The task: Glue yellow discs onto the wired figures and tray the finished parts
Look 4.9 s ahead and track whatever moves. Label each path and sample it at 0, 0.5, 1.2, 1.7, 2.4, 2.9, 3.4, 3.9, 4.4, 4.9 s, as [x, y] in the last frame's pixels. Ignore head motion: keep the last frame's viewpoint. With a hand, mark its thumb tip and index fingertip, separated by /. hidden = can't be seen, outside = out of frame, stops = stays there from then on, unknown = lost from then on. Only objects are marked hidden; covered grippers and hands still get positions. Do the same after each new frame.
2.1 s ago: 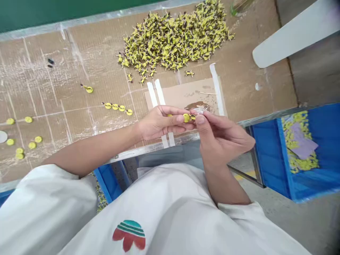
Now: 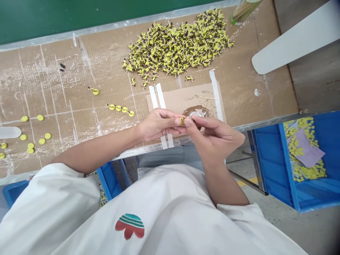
yellow disc: [182, 122] [184, 117] [180, 117] [177, 125] [160, 128] [151, 123] [144, 119] [138, 115] stops
yellow and black wired figure: [184, 122] [185, 116] [183, 120] [181, 130] [159, 133] [146, 121] [139, 114] stops
yellow disc: hidden hidden [160, 129] [156, 144] [137, 153] [114, 149] [109, 150] [126, 150] [157, 145] [168, 142]
left hand: [182, 120]/[185, 121] [186, 115]/[189, 117] [185, 121]/[184, 117] [179, 139]/[178, 129] [153, 144]/[155, 133] [93, 143]/[115, 130] [92, 145]/[110, 131] [106, 143]/[131, 128] [147, 152]/[158, 132] [165, 144]/[163, 129]
right hand: [187, 122]/[195, 116] [190, 117]/[197, 112] [189, 121]/[197, 115] [185, 129]/[195, 122] [162, 133]/[167, 125] [135, 119]/[135, 118] [136, 118]/[138, 111] [132, 151]/[126, 145] [161, 148]/[160, 144] [181, 164]/[176, 160]

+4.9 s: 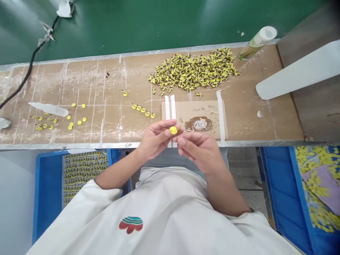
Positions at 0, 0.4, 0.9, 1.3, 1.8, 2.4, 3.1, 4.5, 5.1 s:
yellow disc: [173, 130] [187, 131] [180, 146] [187, 161] [183, 145] stops
yellow and black wired figure: [199, 94] [199, 94] [203, 95] [227, 120] [223, 121] [208, 123] [205, 124] stops
left hand: [171, 130]/[172, 122] [185, 129]/[189, 126] [177, 145]/[185, 145] [184, 162]/[192, 163] [181, 144]/[188, 144] [179, 147]/[185, 147] [179, 147]/[186, 147] stops
right hand: [180, 144]/[177, 146] [203, 96]/[206, 92] [204, 95]/[204, 94] [229, 122]/[229, 117] [224, 122]/[228, 118] [210, 124]/[214, 122] [207, 124]/[209, 125] [206, 123]/[209, 120] [206, 124]/[209, 120]

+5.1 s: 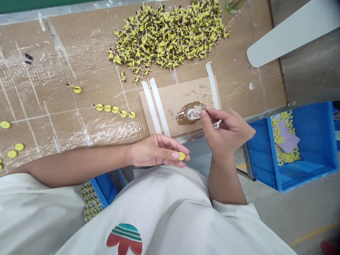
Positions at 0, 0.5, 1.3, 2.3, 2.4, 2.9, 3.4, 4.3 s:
yellow disc: [182, 156] [182, 152] [174, 130] stops
yellow and black wired figure: [200, 113] [213, 112] [186, 129] [179, 131] [179, 132] [176, 133] [176, 132] [175, 130]
left hand: [180, 157]/[187, 153] [180, 154]/[187, 147] [172, 129]/[180, 124] [171, 130]/[180, 127] [171, 130]/[180, 128] [172, 130]/[179, 128] [171, 130]/[178, 129] [172, 129]/[175, 129]
right hand: [203, 115]/[207, 109] [218, 108]/[224, 105] [190, 130]/[201, 123] [183, 134]/[194, 127] [183, 135]/[193, 128] [181, 138]/[190, 132] [180, 138]/[188, 133] [179, 132]/[184, 127]

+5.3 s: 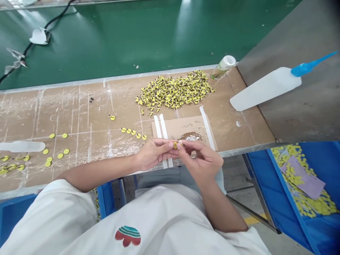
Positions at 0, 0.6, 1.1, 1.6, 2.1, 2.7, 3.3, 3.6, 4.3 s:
yellow disc: [175, 145] [179, 144] [164, 161] [146, 174] [148, 175] [147, 168] [146, 144] [146, 144] hidden
yellow and black wired figure: [177, 145] [180, 144] [166, 161] [147, 173] [149, 175] [149, 167] [147, 144] [147, 143] hidden
bunch of finished figures on yellow discs: [131, 132] [131, 132] [131, 132] [131, 132] [131, 132] [131, 132] [131, 132] [131, 132] [118, 122]
left hand: [175, 144]/[180, 143] [180, 150]/[178, 141] [167, 169]/[160, 160] [149, 184]/[140, 175] [151, 184]/[144, 179] [150, 185]/[136, 174] [98, 157]/[98, 149] [94, 157]/[94, 150] [94, 162]/[96, 154]
right hand: [180, 147]/[183, 142] [186, 146]/[192, 141] [169, 163]/[175, 156] [148, 177]/[154, 167] [149, 178]/[155, 170] [149, 169]/[154, 158] [145, 148]/[147, 144] [140, 147]/[147, 130] [114, 129]/[117, 118]

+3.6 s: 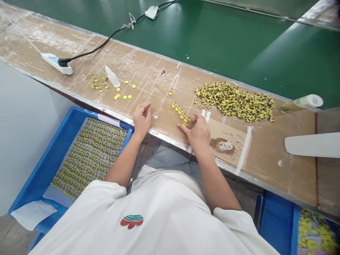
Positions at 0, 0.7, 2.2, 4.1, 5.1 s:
bunch of finished figures on yellow discs: [178, 110] [172, 97] [126, 120] hidden hidden
left hand: [149, 108]/[151, 104] [148, 111]/[152, 107] [122, 117]/[128, 111] unknown
right hand: [180, 124]/[194, 115] [167, 100]/[174, 94] [120, 112]/[124, 115] [127, 124]/[131, 121] [127, 125]/[131, 121]

